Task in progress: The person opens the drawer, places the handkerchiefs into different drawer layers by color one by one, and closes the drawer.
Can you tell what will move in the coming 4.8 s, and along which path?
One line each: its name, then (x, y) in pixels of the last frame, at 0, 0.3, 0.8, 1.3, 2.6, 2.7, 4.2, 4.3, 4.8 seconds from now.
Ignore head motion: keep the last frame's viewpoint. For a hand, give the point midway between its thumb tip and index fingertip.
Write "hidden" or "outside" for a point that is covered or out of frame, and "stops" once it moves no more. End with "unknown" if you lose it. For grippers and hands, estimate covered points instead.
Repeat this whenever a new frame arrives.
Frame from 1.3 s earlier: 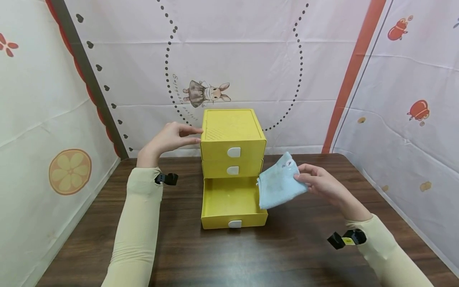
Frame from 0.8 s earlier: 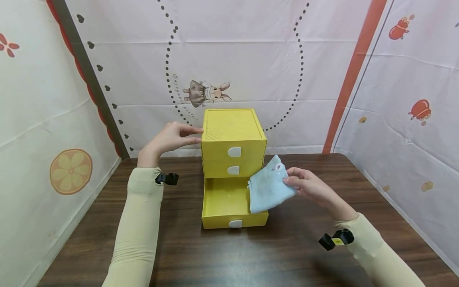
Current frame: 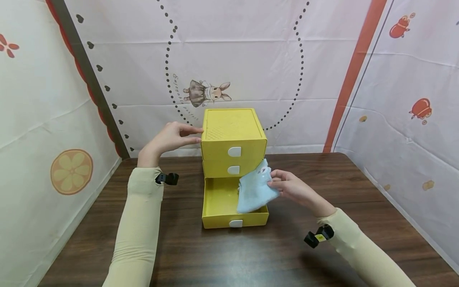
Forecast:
light blue folded handkerchief: (256, 189) (251, 191) (245, 193) (243, 195) (234, 198) stops
right hand: (264, 183) (259, 185) (252, 187) (249, 190) (244, 194) (246, 194) (253, 200) (253, 202) (250, 216)

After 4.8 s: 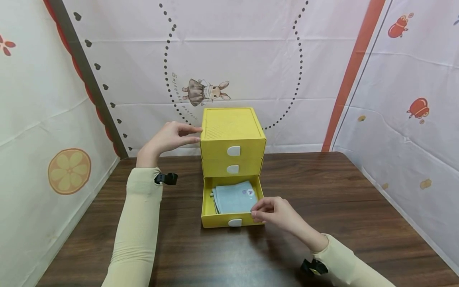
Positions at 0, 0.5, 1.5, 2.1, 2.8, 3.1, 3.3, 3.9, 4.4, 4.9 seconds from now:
light blue folded handkerchief: (235, 198) (235, 198) (235, 198) (236, 194) (234, 186) (234, 184) (234, 183) (234, 179) hidden hidden
yellow drawer with white handle: (234, 209) (234, 209) (234, 209) (234, 205) (233, 198) (233, 195) (233, 193) (232, 188) (232, 186) (232, 184)
right hand: (249, 215) (245, 228) (237, 232) (239, 225) (237, 212) (235, 207) (235, 204) (234, 197) (233, 194) (233, 191)

